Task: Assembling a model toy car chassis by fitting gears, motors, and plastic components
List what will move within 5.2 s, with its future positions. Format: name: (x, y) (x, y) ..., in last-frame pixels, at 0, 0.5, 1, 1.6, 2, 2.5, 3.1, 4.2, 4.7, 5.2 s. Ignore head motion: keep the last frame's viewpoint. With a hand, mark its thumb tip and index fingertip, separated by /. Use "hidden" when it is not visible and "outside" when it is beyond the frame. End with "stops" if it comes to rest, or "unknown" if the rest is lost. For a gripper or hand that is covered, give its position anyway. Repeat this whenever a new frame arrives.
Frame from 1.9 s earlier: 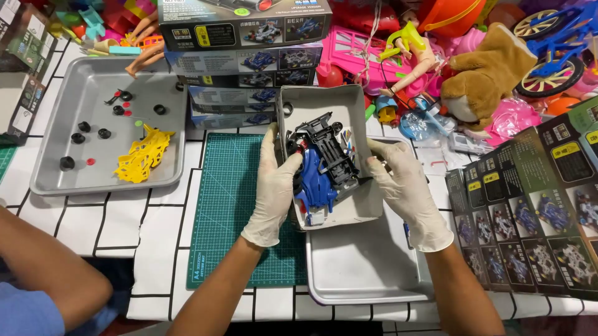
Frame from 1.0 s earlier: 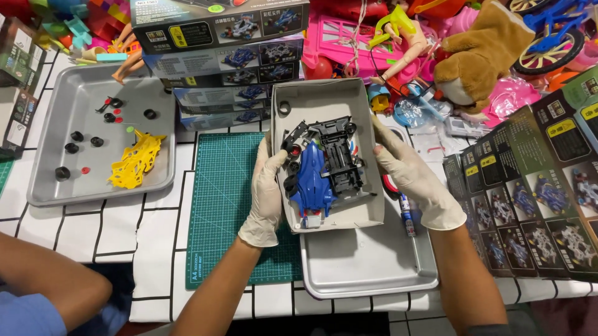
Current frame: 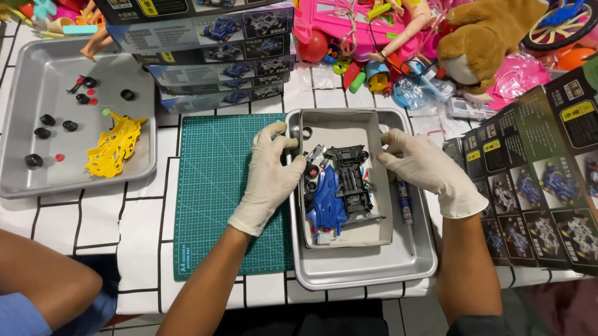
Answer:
black toy car chassis: (352, 181) (348, 184) (349, 184) (355, 180) (338, 169) (342, 162) (293, 130) (294, 127) (299, 128) (316, 149)
left hand: (302, 160)/(296, 148) (304, 160)/(296, 130) (315, 159)/(314, 131) (350, 176)/(341, 141) (336, 153)/(328, 120) (342, 159)/(344, 144) (302, 135)/(293, 113) (298, 136)/(294, 110) (296, 135)/(289, 112) (333, 154)/(322, 136)
right hand: (382, 157)/(379, 145) (372, 155)/(372, 131) (372, 152)/(363, 132) (370, 148)/(361, 133) (360, 143)/(356, 130) (359, 139)/(361, 120) (339, 155)/(335, 146) (342, 150)/(332, 139) (335, 151)/(337, 144) (356, 140)/(353, 136)

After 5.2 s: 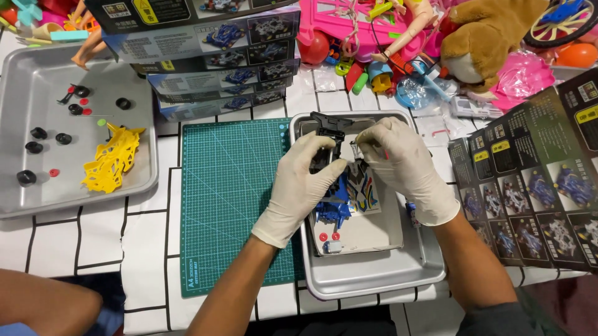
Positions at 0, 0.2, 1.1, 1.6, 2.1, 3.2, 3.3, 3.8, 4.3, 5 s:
black toy car chassis: (327, 157) (340, 162) (338, 161) (335, 158) (336, 144) (346, 154) (345, 161) (343, 145) (351, 148) (349, 144)
left hand: (345, 161)/(333, 143) (360, 175)/(352, 159) (337, 160)/(343, 159) (335, 156)/(340, 154) (332, 159)/(336, 130) (307, 137)/(340, 124) (310, 140)/(344, 144) (350, 168)/(357, 149) (350, 166)/(348, 166) (343, 161)/(342, 166)
right hand: (364, 144)/(362, 141) (360, 150)/(360, 149) (348, 150)/(349, 144) (350, 152)/(354, 149) (371, 135)/(381, 134) (368, 130)/(374, 127) (363, 132)/(370, 128) (366, 143)/(367, 144) (357, 157)/(352, 157) (357, 154)/(352, 155)

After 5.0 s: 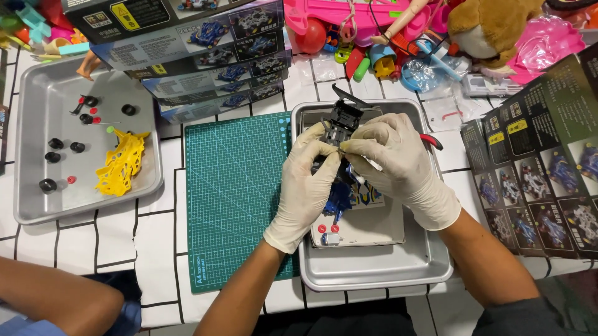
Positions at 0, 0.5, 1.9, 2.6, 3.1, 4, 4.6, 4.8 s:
black toy car chassis: (341, 135) (341, 137) (345, 155) (341, 165) (341, 163) (343, 166) (338, 164) (319, 154)
left hand: (337, 154)/(336, 158) (331, 155)/(341, 150) (340, 167)/(332, 122) (337, 158)/(326, 128) (335, 158)/(326, 125) (335, 153)/(322, 126) (329, 157)/(316, 123) (312, 151)/(301, 117)
right hand: (350, 146)/(344, 147) (371, 117)/(368, 117) (356, 134)/(355, 136) (357, 136)/(349, 140) (352, 141)/(343, 140) (351, 142)/(341, 140) (361, 133)/(350, 126) (376, 124)/(376, 109)

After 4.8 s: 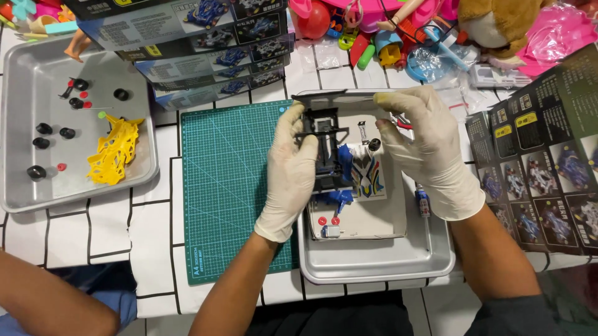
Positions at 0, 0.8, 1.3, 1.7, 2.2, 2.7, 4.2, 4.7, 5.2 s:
black toy car chassis: (322, 145) (302, 131) (293, 126) (288, 124) (288, 122) (300, 130) (344, 151) (345, 154) (349, 155)
blue toy car body shell: (340, 182) (338, 174) (355, 156) (351, 148) (344, 144) hidden (365, 158) stops
left hand: (315, 142)/(304, 105) (295, 137)/(272, 97) (288, 134)/(263, 92) (283, 132)/(256, 89) (282, 130)/(254, 90) (293, 132)/(273, 99) (348, 154)/(359, 145) (353, 153)/(357, 146) (341, 155)/(359, 104)
right hand: (382, 115)/(383, 99) (364, 171)/(357, 164) (389, 145)/(391, 138) (344, 167)/(342, 161) (344, 164)/(334, 165) (338, 175)/(328, 158) (357, 143)/(350, 144) (359, 141)/(354, 139) (369, 138)/(363, 130)

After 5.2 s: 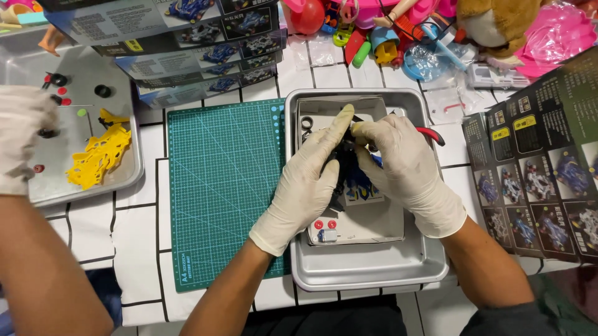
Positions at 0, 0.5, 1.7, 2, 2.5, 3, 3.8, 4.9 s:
left hand: (335, 159)/(355, 107) (338, 162)/(344, 109) (338, 158)/(338, 105) (334, 158)/(331, 106) (332, 158)/(312, 101) (335, 164)/(334, 118) (340, 164)/(338, 114) (340, 163)/(338, 115)
right hand: (364, 140)/(358, 132) (361, 141)/(359, 140) (362, 143)/(346, 138) (363, 143)/(347, 138) (357, 139)/(351, 130) (350, 142)/(345, 132) (352, 143)/(347, 133) (355, 141)/(351, 135)

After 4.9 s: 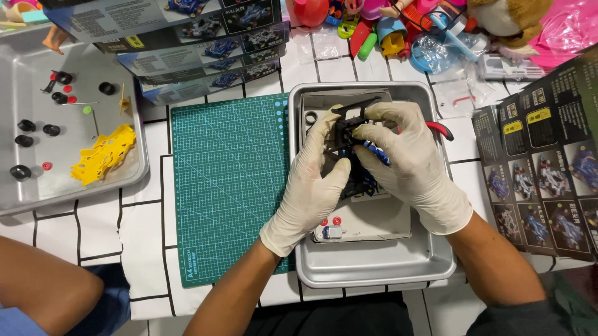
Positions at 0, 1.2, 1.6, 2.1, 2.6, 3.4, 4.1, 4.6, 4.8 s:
black toy car chassis: (349, 147) (350, 152) (349, 153) (348, 156) (331, 146) (285, 127) (292, 133) (290, 139) (288, 144)
blue toy car body shell: (371, 159) (371, 159) (371, 159) (371, 159) (371, 159) (358, 146) (356, 135) stops
left hand: (344, 159)/(342, 111) (341, 158)/(338, 111) (338, 157)/(335, 112) (347, 154)/(337, 114) (331, 146)/(312, 107) (281, 141)/(246, 103) (289, 141)/(255, 103) (287, 147)/(255, 111) (282, 150)/(252, 114)
right hand: (360, 137)/(355, 131) (355, 142)/(362, 130) (362, 139)/(368, 128) (363, 136)/(368, 125) (392, 111)/(395, 108) (369, 143)/(373, 127) (366, 155)/(348, 142) (382, 126)/(370, 107) (392, 113)/(380, 99)

